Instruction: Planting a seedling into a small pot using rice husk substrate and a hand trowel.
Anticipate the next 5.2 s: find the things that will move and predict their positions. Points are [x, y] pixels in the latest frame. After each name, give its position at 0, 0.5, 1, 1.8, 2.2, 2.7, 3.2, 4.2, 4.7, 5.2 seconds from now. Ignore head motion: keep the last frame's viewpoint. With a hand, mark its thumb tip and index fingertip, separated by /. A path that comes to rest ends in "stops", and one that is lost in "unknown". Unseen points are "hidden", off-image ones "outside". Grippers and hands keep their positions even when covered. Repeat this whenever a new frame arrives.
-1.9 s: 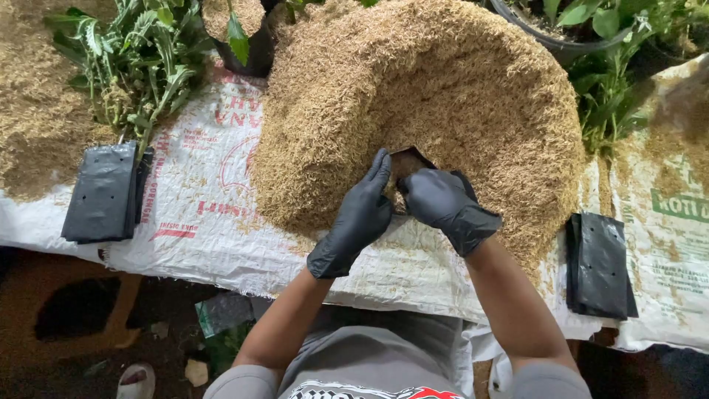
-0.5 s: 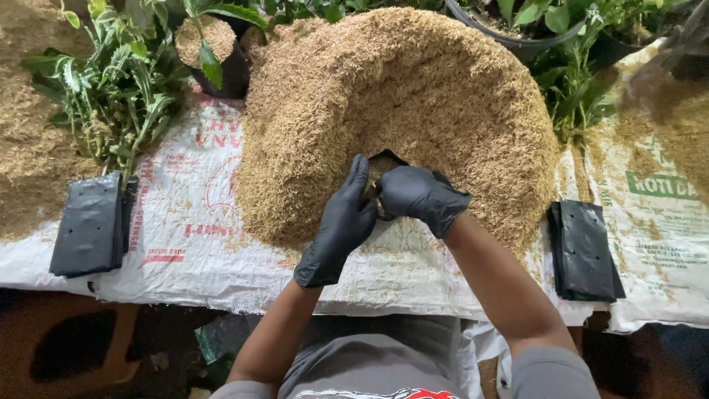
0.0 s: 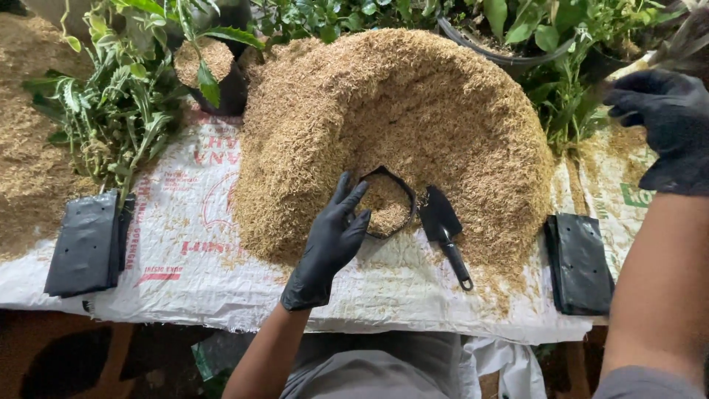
green leafy seedling: hidden hidden [578, 99] [627, 96] [618, 65] [406, 148] [388, 166] [387, 170] [386, 170] [381, 170]
left hand: [371, 214]/[367, 181] [365, 210]/[365, 179] [368, 207]/[370, 176] [365, 213]/[366, 178] [357, 213]/[364, 176] [371, 197]/[373, 173] [383, 196]/[381, 184] [385, 198]/[379, 194] [383, 197]/[377, 192] [378, 195]/[372, 195]
right hand: [615, 88]/[613, 81] [565, 133]/[567, 124] [581, 126]/[585, 120] [589, 119]/[593, 110] [595, 62]/[586, 64] [383, 195]/[385, 179] [379, 205]/[387, 190] [382, 210]/[391, 189] [381, 205]/[390, 192] [402, 206]/[397, 191]

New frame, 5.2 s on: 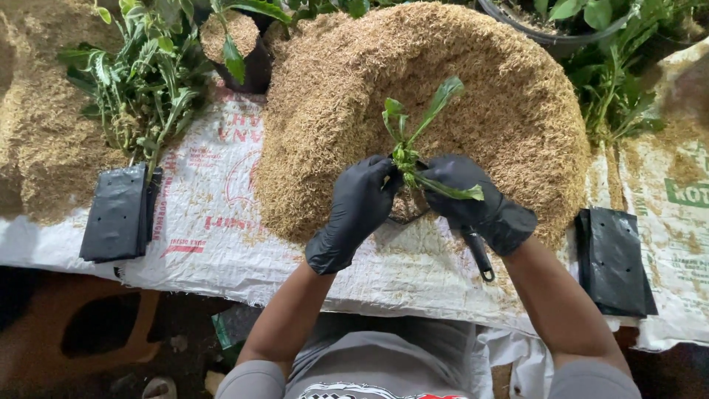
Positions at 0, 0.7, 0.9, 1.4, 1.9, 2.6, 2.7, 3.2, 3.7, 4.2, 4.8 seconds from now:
black hand trowel: [473, 244] [473, 244] [473, 244] [473, 244] [473, 244] [459, 234] [458, 221] [452, 220] [455, 215] [508, 225] [471, 211]
right hand: [424, 193]/[421, 177] [395, 204]/[390, 187] [419, 208]/[414, 195] [422, 205]/[422, 183] [470, 215]/[485, 214] [481, 254]/[485, 254] [476, 243]/[482, 243] [469, 240]/[468, 234] [474, 231]/[475, 227] [526, 257]/[536, 244] [478, 228]/[488, 221]

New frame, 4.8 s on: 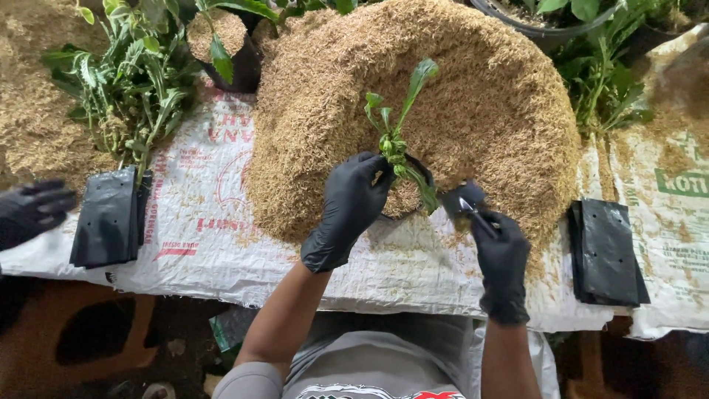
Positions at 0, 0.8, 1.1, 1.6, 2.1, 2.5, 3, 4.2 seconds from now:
black hand trowel: [465, 203] [488, 200] [495, 182] [471, 174] [459, 180] [477, 182] [499, 215] [481, 184]
right hand: [474, 222]/[484, 214] [502, 217]/[505, 206] [537, 196]/[529, 189] [497, 190]/[503, 181] [498, 201]/[504, 192] [527, 206]/[530, 202] [541, 232]/[544, 229] [517, 194]/[520, 191]

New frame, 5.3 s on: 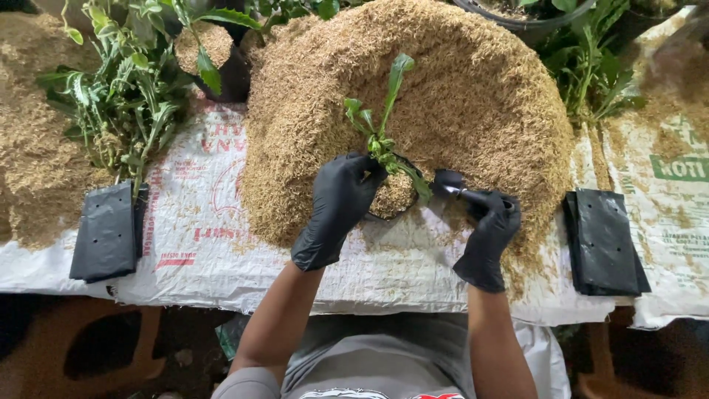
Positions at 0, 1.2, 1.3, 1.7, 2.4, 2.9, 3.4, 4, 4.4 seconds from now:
black hand trowel: [450, 186] [435, 210] [437, 211] [511, 212] [464, 177] [441, 154] [439, 158] [488, 197] [473, 186]
right hand: [493, 191]/[493, 194] [500, 193]/[498, 206] [503, 198]/[503, 208] [593, 232]/[571, 223] [524, 193]/[508, 191] [506, 152]/[500, 145] [498, 154]/[495, 153] [547, 204]/[541, 211] [534, 204]/[508, 201]

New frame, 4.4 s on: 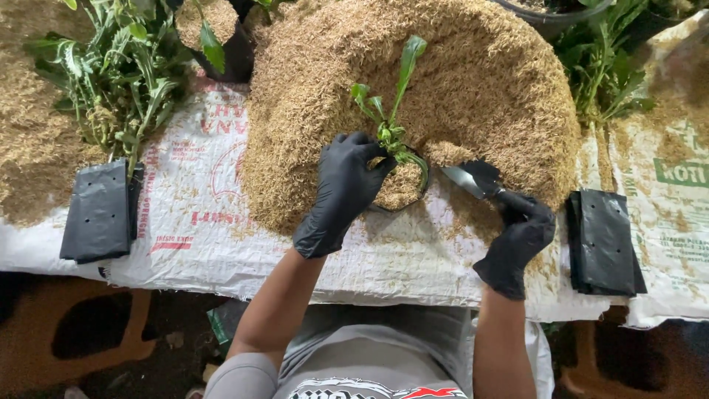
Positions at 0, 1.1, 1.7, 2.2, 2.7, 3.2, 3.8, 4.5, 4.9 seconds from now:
black hand trowel: [482, 182] [471, 180] [465, 180] [483, 181] [482, 184] [524, 151] [542, 119] [475, 129] [479, 137]
green leafy seedling: [391, 133] [395, 133] [396, 133] [398, 136] [396, 136] [402, 138] stops
right hand: [543, 203]/[515, 199] [548, 194]/[541, 194] [522, 191]/[511, 193] [562, 202]/[549, 198] [559, 197]/[545, 194] [475, 213]/[471, 167] [487, 134]/[502, 108] [428, 145]/[450, 118] [432, 147]/[450, 130]

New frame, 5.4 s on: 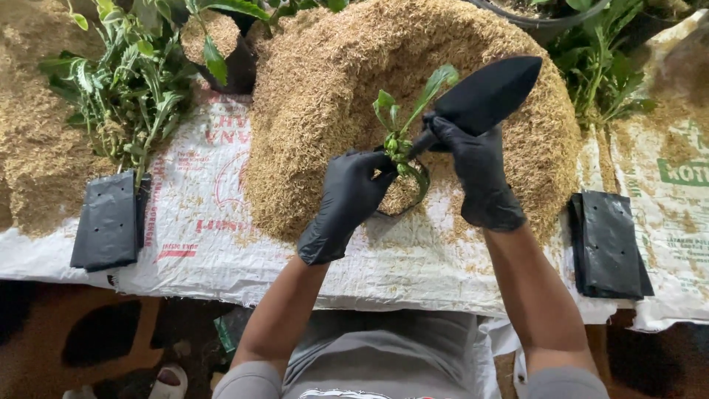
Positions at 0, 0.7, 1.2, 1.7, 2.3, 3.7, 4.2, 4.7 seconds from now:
black hand trowel: [471, 109] [483, 111] [474, 147] [457, 177] [501, 172] [486, 140] [465, 125] [451, 111]
right hand: [413, 117]/[430, 107] [430, 117]/[449, 102] [411, 157]/[433, 147] [410, 184]/[429, 178] [452, 174]/[476, 151] [436, 143]/[455, 126] [426, 124]/[445, 107] [414, 115]/[427, 110]

